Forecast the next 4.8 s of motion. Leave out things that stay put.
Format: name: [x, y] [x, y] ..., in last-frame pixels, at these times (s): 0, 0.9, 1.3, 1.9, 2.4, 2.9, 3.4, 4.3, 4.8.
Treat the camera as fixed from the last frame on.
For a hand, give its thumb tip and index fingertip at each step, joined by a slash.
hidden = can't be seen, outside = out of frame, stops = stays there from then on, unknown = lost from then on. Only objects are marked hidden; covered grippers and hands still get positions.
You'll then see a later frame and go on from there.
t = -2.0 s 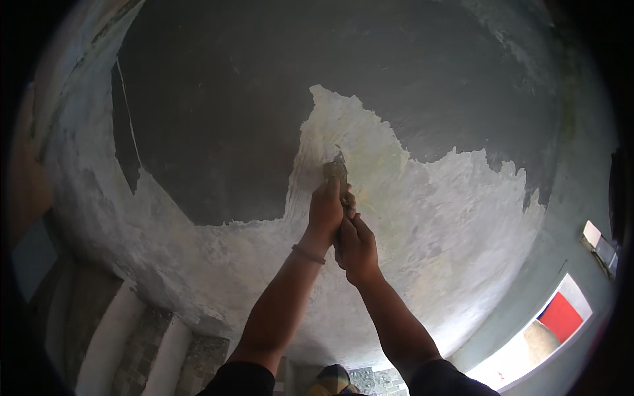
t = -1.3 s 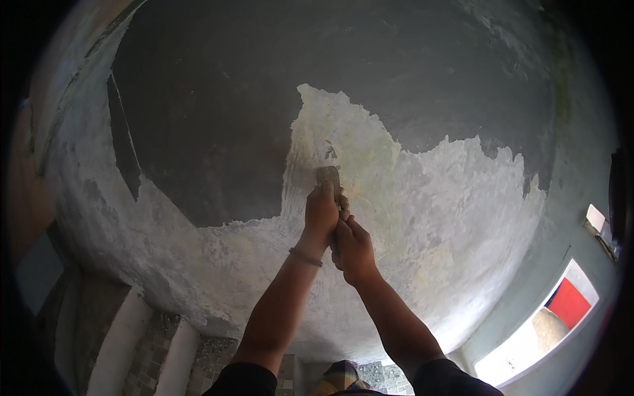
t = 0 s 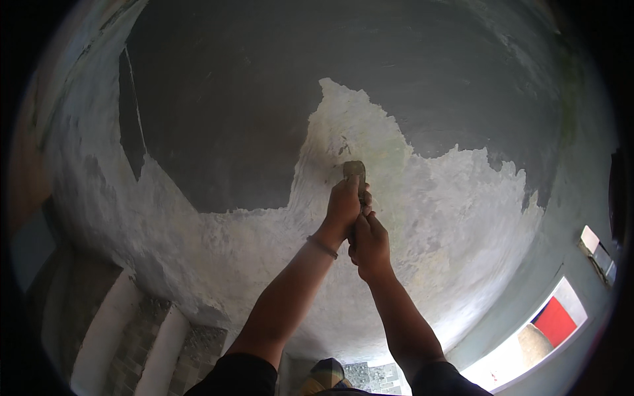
metal paint scraper with dark handle: [360, 192] [360, 181] [361, 185] [358, 201] [358, 199] [356, 180] [407, 393] outside outside
left hand: [356, 164]/[367, 179] [351, 162]/[365, 175] [353, 157]/[366, 173] [354, 188]/[366, 201] [352, 177]/[365, 191] [360, 174]/[359, 182] [307, 175]/[290, 145] [305, 377]/[302, 375] [288, 366]/[283, 365]
right hand: [358, 207]/[354, 216] [362, 206]/[357, 214] [360, 199]/[356, 211] [359, 231]/[353, 237] [359, 219]/[353, 226] [358, 213]/[352, 214] [400, 391]/outside outside outside

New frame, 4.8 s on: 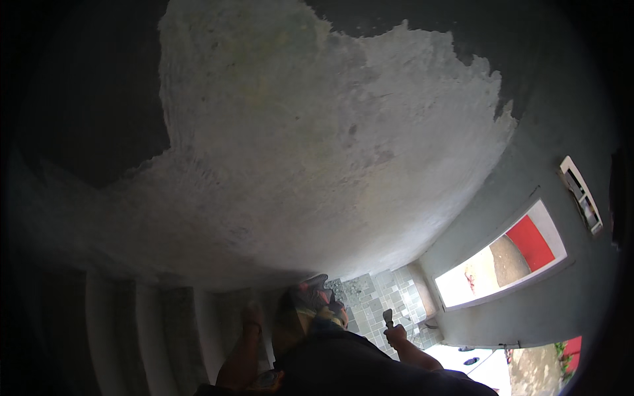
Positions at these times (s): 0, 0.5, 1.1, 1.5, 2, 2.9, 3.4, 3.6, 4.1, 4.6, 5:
metal paint scraper with dark handle: [389, 323] [383, 305] [340, 293] [351, 242] [225, 134] [220, 120] [217, 115] [222, 112] [237, 85] [213, 92] [235, 40]
left hand: [260, 308]/[255, 308] [225, 316]/[220, 311] [96, 202]/[83, 189] [84, 161]/[79, 145] [191, 155]/[219, 125] [210, 146]/[238, 129] [176, 135]/[214, 111] [174, 136]/[211, 112] [166, 137]/[207, 110] [166, 139]/[208, 114] [171, 145]/[208, 116]
right hand: [385, 332]/[391, 332] [380, 311]/[389, 313] [334, 291]/[345, 298] [346, 242]/[352, 237] [216, 180]/[223, 144] [204, 174]/[213, 143] [208, 164]/[215, 121] [212, 163]/[219, 122] [220, 150]/[229, 108] [210, 136]/[217, 89] [221, 103]/[230, 52]

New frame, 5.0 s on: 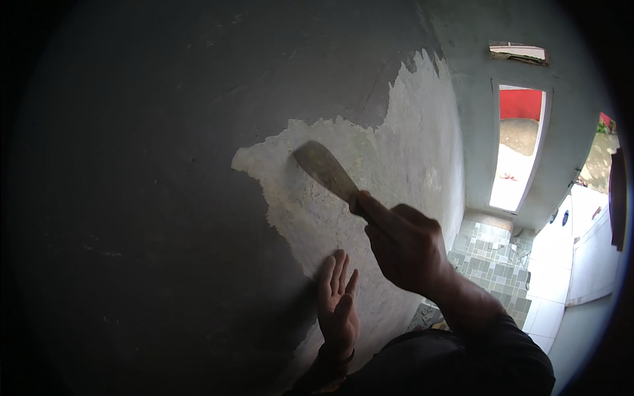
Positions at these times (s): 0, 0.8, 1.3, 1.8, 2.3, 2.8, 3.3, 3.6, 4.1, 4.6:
metal paint scraper with dark handle: [345, 189] [334, 146] [342, 165] [326, 142] [340, 135] outside [371, 145] [376, 125] outside [319, 29]
left hand: [348, 294]/[329, 256] [333, 318]/[276, 301] [301, 299]/[259, 297] [300, 287]/[264, 287] [300, 286]/[269, 285] [301, 285]/[273, 282] [299, 285]/[273, 281] unknown
right hand: [377, 236]/[367, 200] [377, 191]/[361, 153] [380, 193]/[361, 160] [373, 182]/[354, 146] [373, 163]/[354, 123] outside [400, 163]/[381, 135] [415, 144]/[397, 117] [329, 18]/[310, 1] [347, 43]/[329, 26]

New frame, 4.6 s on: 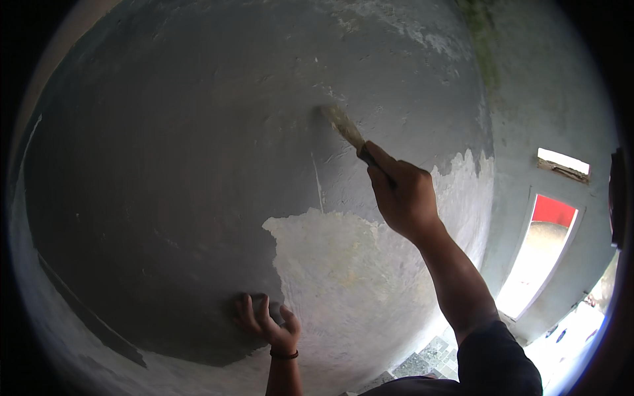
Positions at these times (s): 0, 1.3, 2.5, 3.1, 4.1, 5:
metal paint scraper with dark handle: [357, 142] [359, 302] [387, 252] [390, 258] [404, 246] [373, 279]
left hand: [280, 309]/[264, 298] [280, 308]/[259, 295] [279, 307]/[252, 293] [277, 306]/[251, 291] [278, 307]/[251, 292] [286, 308]/[260, 289]
right hand: [373, 160]/[366, 139] [371, 316]/[367, 300] [394, 281]/[397, 260] [394, 285]/[397, 265] [406, 270]/[411, 251] [385, 303]/[383, 279]

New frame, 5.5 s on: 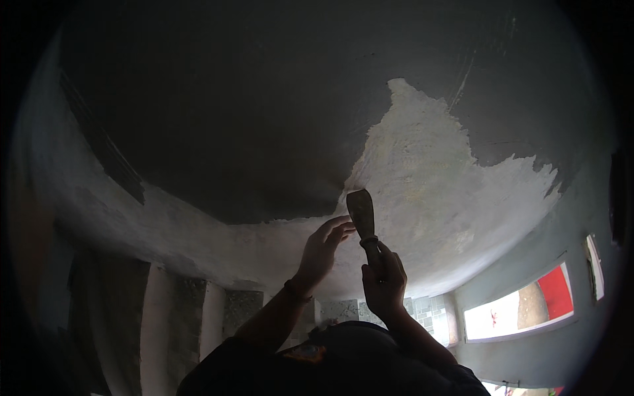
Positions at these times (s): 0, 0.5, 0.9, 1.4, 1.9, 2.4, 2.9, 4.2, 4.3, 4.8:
metal paint scraper with dark handle: [368, 234] [349, 248] [351, 248] [355, 243] [352, 242] [354, 228] [351, 231] [358, 212] [353, 223] [362, 211]
left hand: [340, 227]/[348, 219] [341, 236]/[356, 244] [344, 233]/[356, 244] [348, 235]/[355, 240] [346, 225]/[354, 235] [348, 219]/[354, 224] [351, 210]/[360, 221] [353, 201]/[363, 212] [353, 200]/[360, 211] [360, 196]/[368, 209]
right hand: [368, 268]/[378, 245] [340, 280]/[343, 282] [332, 286]/[337, 286] [331, 281]/[336, 283] [332, 278]/[335, 281] [331, 268]/[336, 274] [330, 262]/[337, 266] [329, 258]/[337, 263] [329, 260]/[336, 264] [352, 247]/[344, 255]

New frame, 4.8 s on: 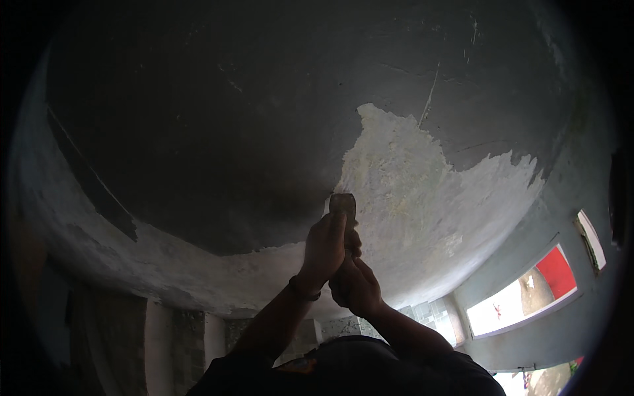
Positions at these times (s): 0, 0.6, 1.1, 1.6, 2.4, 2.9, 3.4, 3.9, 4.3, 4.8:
metal paint scraper with dark handle: [347, 231] [345, 233] [351, 211] [346, 226] [353, 211] [350, 219] [357, 190] [359, 196] [358, 201] [368, 175]
left hand: [342, 217]/[352, 228] [341, 210]/[352, 223] [346, 211]/[344, 197] [348, 202]/[349, 201] [358, 208]/[350, 201] [352, 203]/[350, 199] [350, 182]/[353, 171] [360, 168]/[364, 165] [355, 172]/[361, 166] [368, 160]/[368, 161]
right hand: [341, 266]/[335, 275] [342, 255]/[335, 269] [345, 249]/[335, 260] [341, 249]/[334, 262] [346, 245]/[337, 256] [347, 240]/[337, 250] [350, 230]/[338, 231] [351, 221]/[338, 235] [352, 221]/[341, 239] [347, 236]/[347, 225]

